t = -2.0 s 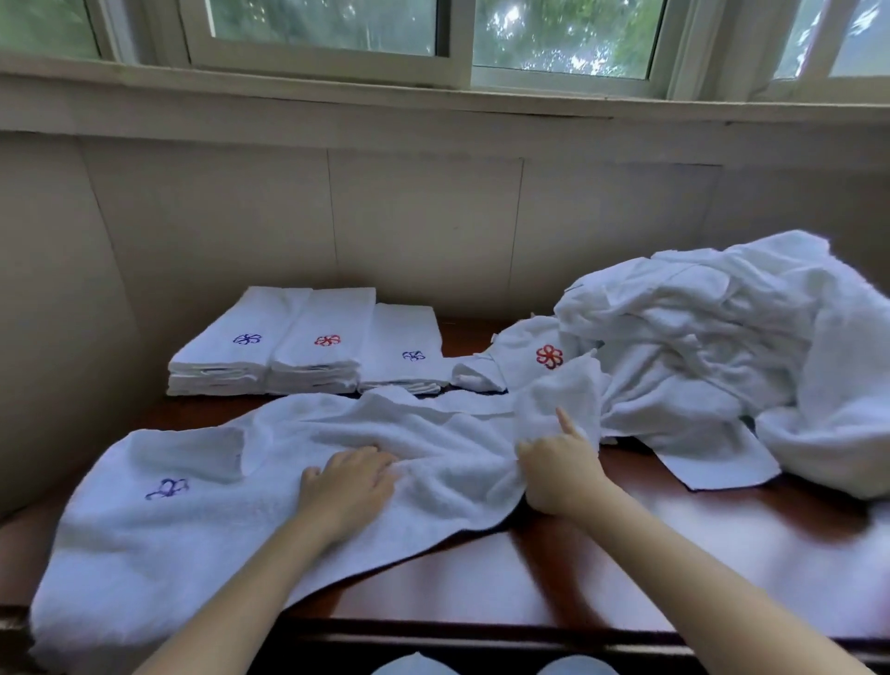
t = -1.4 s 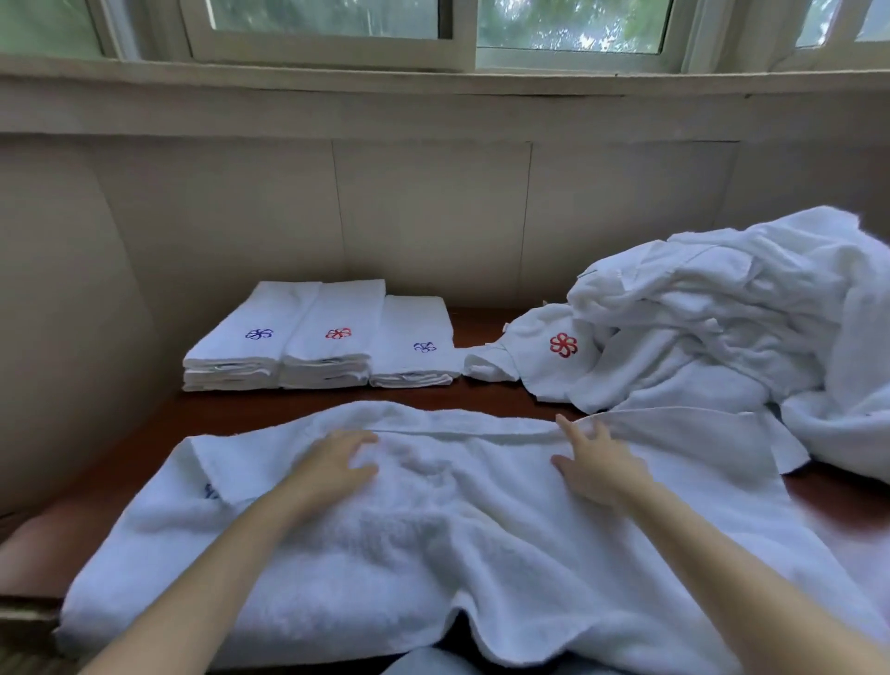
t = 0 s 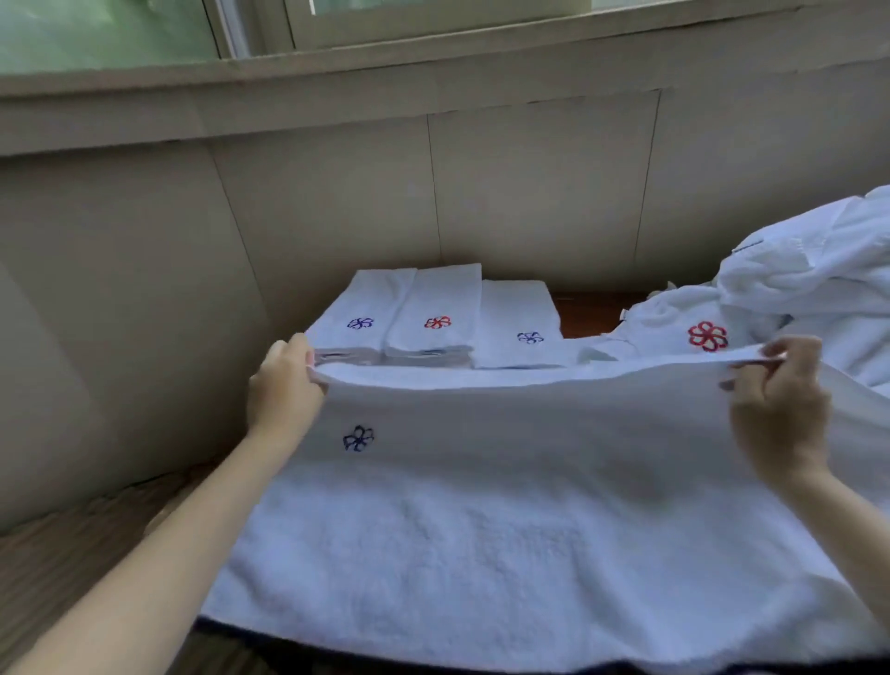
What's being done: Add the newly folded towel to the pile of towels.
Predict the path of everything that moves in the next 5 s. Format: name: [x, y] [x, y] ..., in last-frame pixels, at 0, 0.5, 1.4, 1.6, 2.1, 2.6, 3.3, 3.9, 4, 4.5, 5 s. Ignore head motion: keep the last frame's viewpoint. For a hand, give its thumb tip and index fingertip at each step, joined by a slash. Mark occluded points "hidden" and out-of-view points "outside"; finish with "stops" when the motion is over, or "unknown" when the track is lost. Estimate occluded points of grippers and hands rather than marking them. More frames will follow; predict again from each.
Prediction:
white towel with purple flower: [556, 508] [596, 539] [622, 573] [634, 555] [636, 560] [617, 567] [570, 529] [597, 542] [590, 547] [570, 554] [620, 559]
left hand: [297, 373]/[304, 368] [266, 497]/[292, 486] [592, 458]/[583, 446] [597, 458]/[584, 433] [602, 459]/[587, 431] [643, 488]/[599, 433] [522, 450]/[470, 413] [649, 493]/[658, 454] [638, 502]/[652, 466] [520, 627]/[533, 536] [244, 537]/[294, 513]
right hand: [753, 369]/[755, 349] [800, 526]/[780, 484] outside outside outside outside outside [697, 489]/[692, 450] [741, 492]/[742, 451] [687, 495]/[675, 482] [432, 637]/[419, 575]

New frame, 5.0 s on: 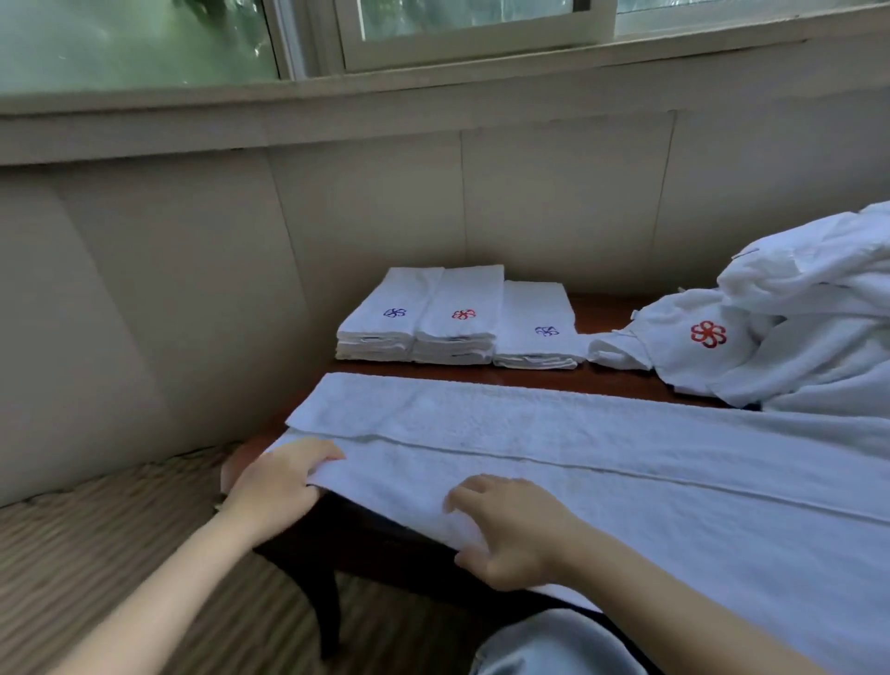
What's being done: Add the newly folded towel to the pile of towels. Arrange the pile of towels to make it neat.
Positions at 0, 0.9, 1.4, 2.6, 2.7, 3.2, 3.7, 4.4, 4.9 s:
white towel with purple flower: [612, 501] [540, 421] [572, 436] [596, 462] [612, 469] [619, 471] [661, 469] [781, 497] [768, 495]
left hand: [306, 472]/[345, 456] [332, 374]/[322, 370] [502, 389]/[503, 382] [518, 386]/[515, 395] [511, 393]/[516, 413] [353, 394]/[326, 404] [539, 458]/[565, 428] [626, 443]/[596, 403] [644, 441]/[578, 418]
right hand: [457, 549]/[447, 506] [528, 380]/[555, 391] [757, 443]/[768, 443] [584, 435]/[588, 437] [535, 447]/[549, 422] [503, 439]/[521, 402] [587, 381]/[578, 396] outside outside

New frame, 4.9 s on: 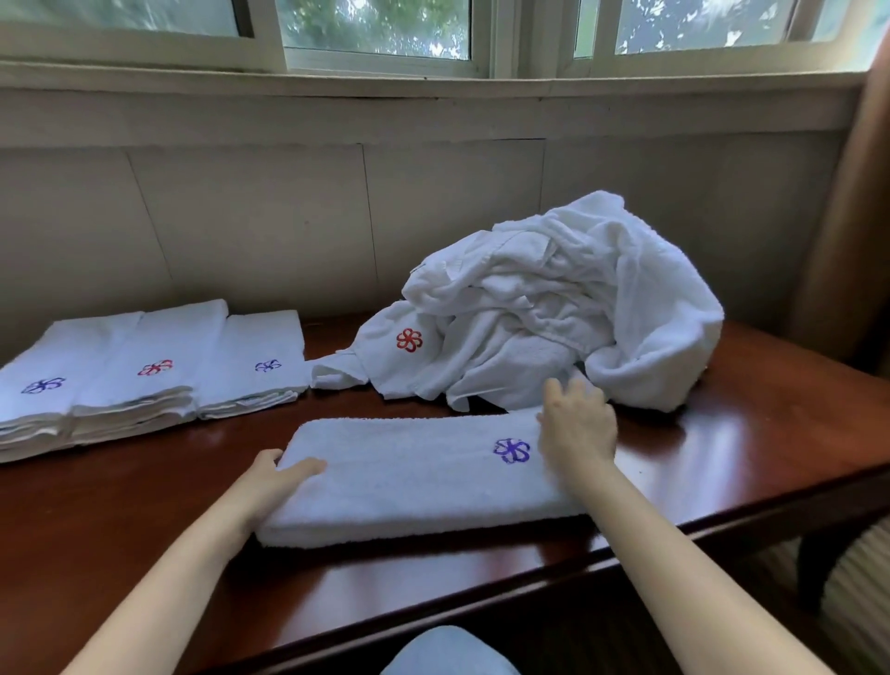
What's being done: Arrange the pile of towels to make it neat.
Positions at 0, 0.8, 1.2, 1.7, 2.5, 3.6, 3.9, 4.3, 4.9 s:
white towel with purple flower: [431, 476] [399, 494] [358, 503] [260, 344] [277, 353] [249, 339] stops
white towel with red flower: hidden hidden hidden hidden hidden hidden [492, 260] [494, 273] [477, 392]
left hand: [334, 462]/[288, 454] [322, 457]/[300, 411] [292, 445]/[298, 409] [223, 330]/[211, 337] [248, 336]/[228, 326] [234, 439]/[239, 389] [371, 311]/[369, 268] [434, 340]/[433, 344] [206, 460]/[208, 470]
right hand: [545, 408]/[551, 388] [412, 461]/[421, 422] [365, 438]/[353, 401] [270, 327]/[280, 336] [274, 327]/[282, 304] [322, 337]/[322, 346] [502, 273]/[514, 247] [553, 276]/[543, 272] [452, 456]/[449, 455]

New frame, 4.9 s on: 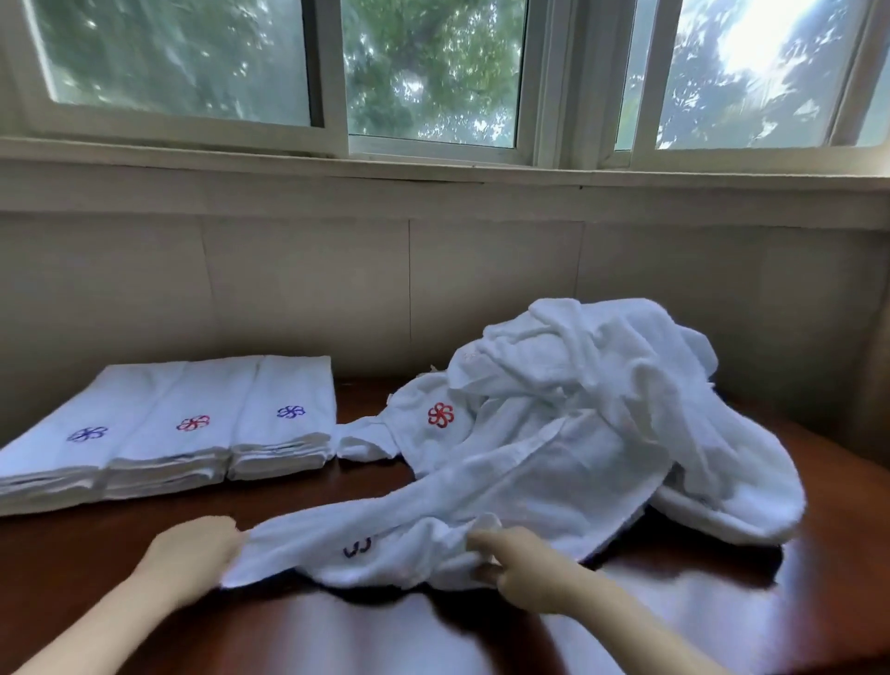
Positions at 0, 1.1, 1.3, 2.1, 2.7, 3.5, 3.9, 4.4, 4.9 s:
white towel with red flower: [508, 494] [360, 583] [342, 585] [262, 553] [277, 557] [291, 627] [286, 607] [294, 616] [277, 638]
left hand: [223, 542]/[223, 555] outside/[70, 648] outside outside [11, 432]/[17, 348] outside [21, 507]/[25, 506] outside [155, 583]/[156, 560]
right hand: [477, 566]/[474, 564] [350, 645]/[370, 579] [348, 654]/[361, 583] [520, 445]/[523, 428] [402, 419]/[430, 362] [370, 489]/[383, 489] [352, 471]/[368, 468] [382, 535]/[381, 523] [484, 550]/[489, 513]

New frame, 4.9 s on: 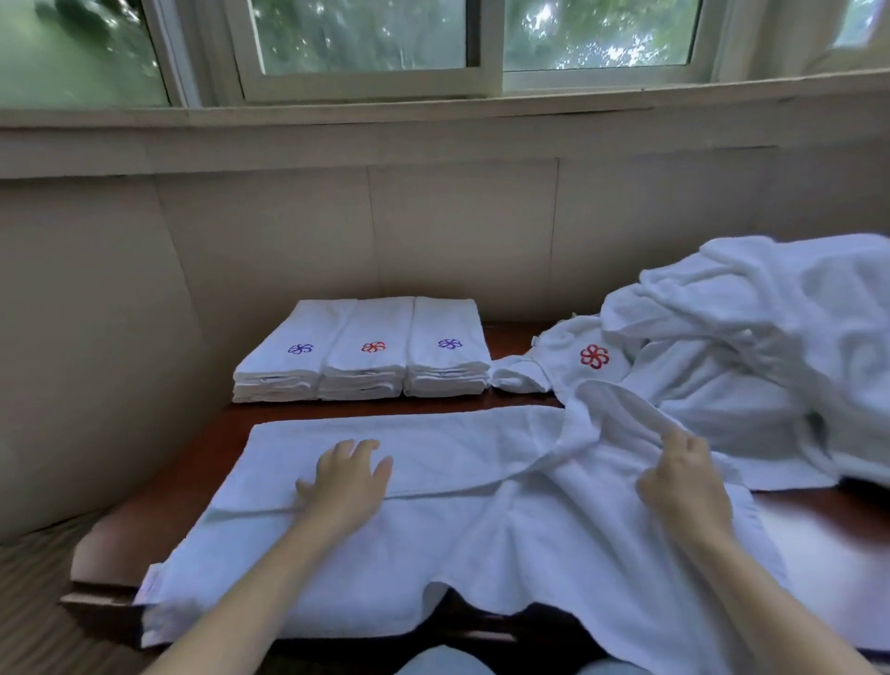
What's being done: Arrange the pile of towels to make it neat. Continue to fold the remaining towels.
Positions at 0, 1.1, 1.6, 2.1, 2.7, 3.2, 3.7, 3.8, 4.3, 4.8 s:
white towel with red flower: [473, 515] [525, 503] [523, 519] [510, 520] [490, 520] [500, 542] [490, 535] [494, 531] [471, 526] [463, 535]
left hand: [382, 455]/[376, 441] [547, 473]/[568, 433] [579, 498]/[596, 474] [440, 447]/[433, 425] [335, 450]/[312, 432] [250, 668]/[289, 591] [232, 481]/[234, 478] [211, 480]/[188, 485] [216, 436]/[209, 437] [318, 453]/[303, 429]
right hand: [664, 478]/[668, 446] [811, 440]/[823, 439] [788, 439]/[796, 456] [743, 446]/[769, 433] [671, 462]/[672, 463] [365, 626]/[352, 543] [362, 530]/[369, 504] [381, 507]/[381, 482] [371, 502]/[382, 466] [416, 478]/[431, 444]

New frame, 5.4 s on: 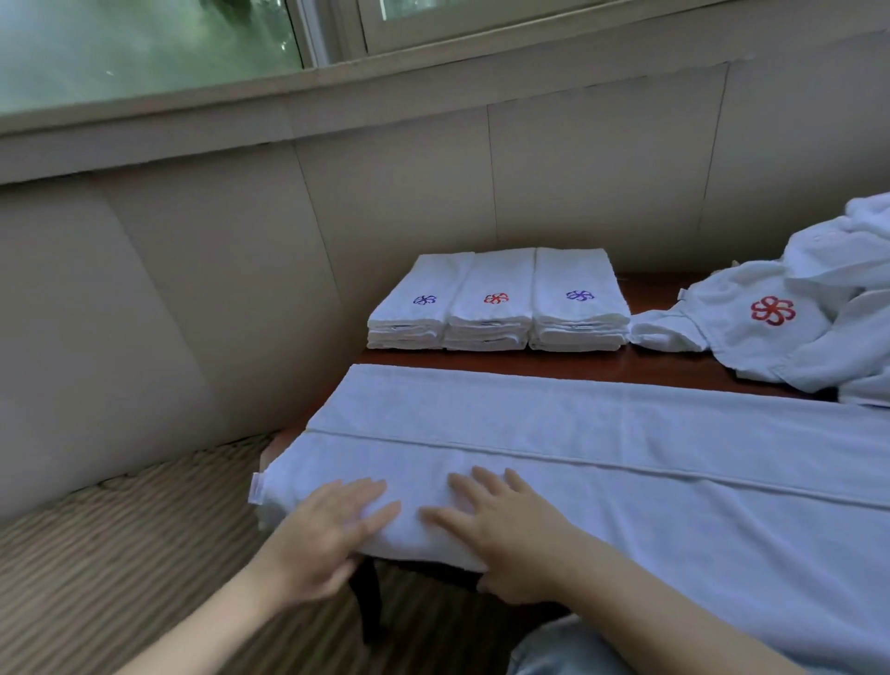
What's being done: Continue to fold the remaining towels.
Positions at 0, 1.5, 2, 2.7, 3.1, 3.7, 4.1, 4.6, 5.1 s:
white towel with red flower: [626, 494] [632, 440] [606, 435] [634, 466] [642, 472] [625, 471] [631, 470] [629, 468] [633, 463]
left hand: [355, 552]/[394, 503] [371, 343]/[362, 354] [534, 380]/[523, 372] [620, 432]/[599, 395] [780, 571]/[797, 500] outside/[884, 488] [754, 459]/[708, 409] [459, 388]/[432, 370] [401, 385]/[376, 372]
right hand: [476, 580]/[425, 500] [651, 388]/[640, 393] [829, 447]/[817, 426] outside outside outside [877, 461]/[870, 436] [720, 430]/[713, 403] [613, 413]/[597, 387]

